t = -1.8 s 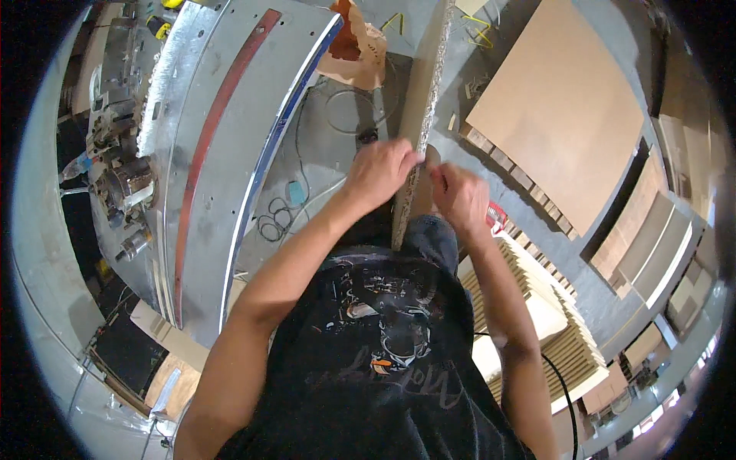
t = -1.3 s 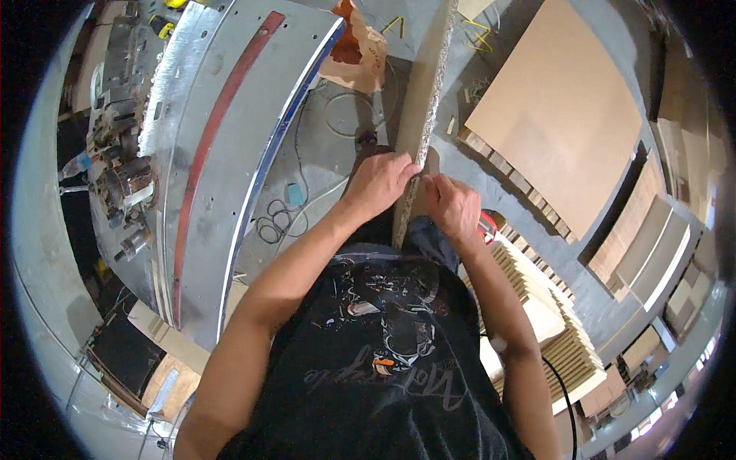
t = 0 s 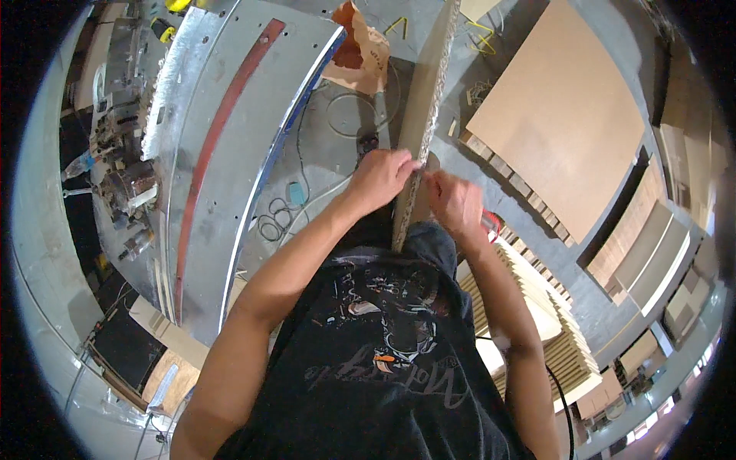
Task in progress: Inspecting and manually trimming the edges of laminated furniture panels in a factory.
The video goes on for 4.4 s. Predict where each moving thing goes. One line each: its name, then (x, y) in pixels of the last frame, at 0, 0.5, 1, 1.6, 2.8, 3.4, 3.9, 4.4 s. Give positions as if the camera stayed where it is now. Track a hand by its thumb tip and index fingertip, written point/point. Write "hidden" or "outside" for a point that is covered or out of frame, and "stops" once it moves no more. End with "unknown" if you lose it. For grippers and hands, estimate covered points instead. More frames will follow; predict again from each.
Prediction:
red-handled cutters: (492, 225) hidden hidden hidden (481, 227) (471, 255) (460, 284) (467, 263)
small flat scraper blade: (421, 169) (412, 199) (402, 199) hidden (412, 171) (407, 206) (399, 244) (393, 233)
left hand: (416, 166)/(403, 168) (410, 189)/(413, 185) (408, 195)/(404, 203) (370, 197)/(361, 213) (411, 162)/(398, 164) (403, 199)/(392, 198) (398, 235)/(385, 233) (393, 238)/(398, 240)
right hand: (426, 177)/(439, 186) (418, 203)/(425, 213) (415, 206)/(421, 217) (455, 169)/(458, 185) (418, 178)/(432, 187) (411, 212)/(424, 219) (406, 246)/(417, 254) (401, 244)/(410, 251)

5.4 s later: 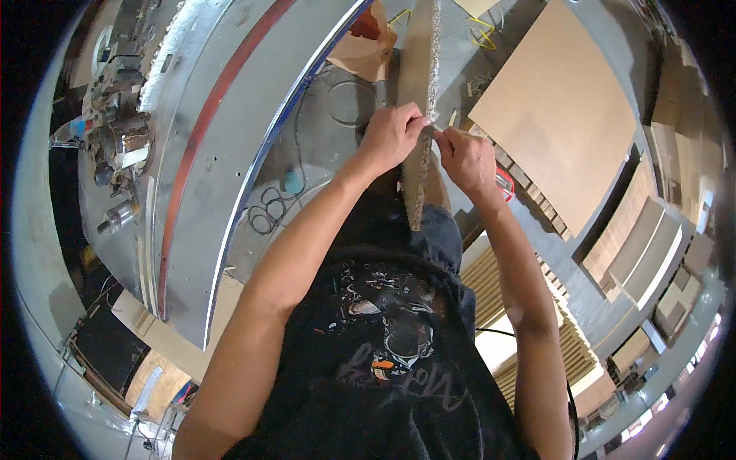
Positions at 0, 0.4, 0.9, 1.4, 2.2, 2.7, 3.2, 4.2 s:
red-handled cutters: (504, 184) (500, 206) (486, 233) (503, 187) (504, 197) (501, 204) (490, 231) (500, 213)
small flat scraper blade: (430, 127) (427, 155) (422, 186) (423, 132) (422, 150) (423, 149) (420, 184) (422, 162)
left hand: (428, 121)/(418, 122) (420, 148)/(411, 149) (419, 176)/(417, 179) (415, 132)/(406, 136) (415, 146)/(409, 146) (416, 147)/(408, 148) (414, 179)/(407, 178) (417, 159)/(409, 159)
right hand: (436, 137)/(448, 145) (433, 162)/(444, 170) (426, 191)/(436, 198) (435, 140)/(448, 149) (433, 155)/(447, 163) (433, 158)/(445, 164) (429, 188)/(442, 195) (433, 169)/(446, 177)

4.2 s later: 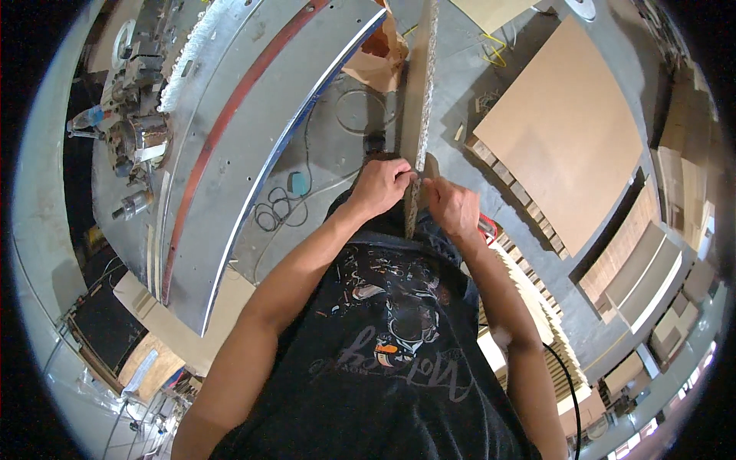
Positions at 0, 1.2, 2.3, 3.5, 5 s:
red-handled cutters: (488, 229) (483, 244) (486, 240) hidden (488, 234)
small flat scraper blade: (417, 177) (420, 198) (418, 195) (422, 220) (427, 177)
left hand: (413, 173)/(406, 173) (415, 193)/(408, 192) (409, 193)/(404, 192) (407, 213)/(402, 209) (419, 174)/(412, 166)
right hand: (427, 184)/(440, 192) (427, 203)/(438, 210) (426, 202)/(437, 209) (430, 228)/(438, 237) (432, 186)/(442, 191)

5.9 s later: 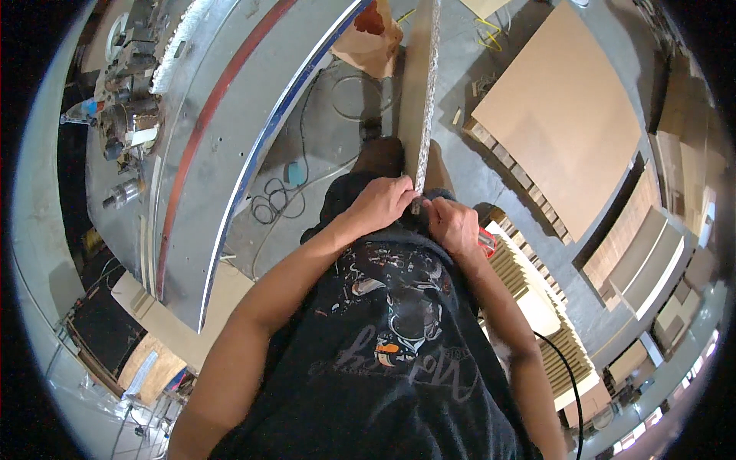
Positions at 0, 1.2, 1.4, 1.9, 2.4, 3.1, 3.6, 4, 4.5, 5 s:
beige laminated particleboard panel: (419, 94) (419, 94) (428, 94) (420, 89) (414, 106) (413, 101) (409, 76) (424, 130) (486, 158) (323, 112)
red-handled cutters: (486, 243) (479, 179) (474, 132) (468, 55) outside outside stops
small flat scraper blade: (420, 199) (475, 88) (460, 55) (462, 0) hidden hidden hidden hidden hidden hidden
left hand: (416, 196)/(405, 194) (392, 144)/(386, 157) (406, 134)/(396, 137) (428, 156)/(414, 138) (442, 165)/(422, 144) (420, 187)/(406, 170) (400, 151)/(393, 152) (437, 157)/(418, 151) outside (166, 389)/(160, 358)
right hand: (425, 207)/(438, 214) (462, 93)/(471, 101) (446, 64)/(457, 75) outside/(461, 20) outside (355, 13)/(356, 14) (494, 201)/(488, 201) (490, 210)/(488, 211) (441, 195)/(425, 193) (493, 223)/(485, 212)

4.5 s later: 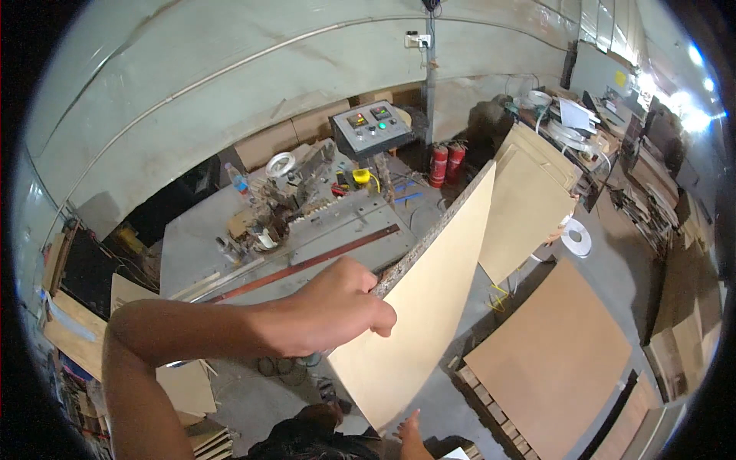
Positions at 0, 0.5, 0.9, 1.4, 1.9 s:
beige laminated particleboard panel: (423, 305) (350, 307) (345, 368) (380, 361) (394, 344)
left hand: (392, 324)/(375, 330) (217, 307)/(227, 300) (243, 328)/(250, 331) (238, 313)/(239, 310) (231, 321)/(221, 307)
right hand: (417, 402)/(406, 401) (456, 431)/(452, 427) outside outside outside

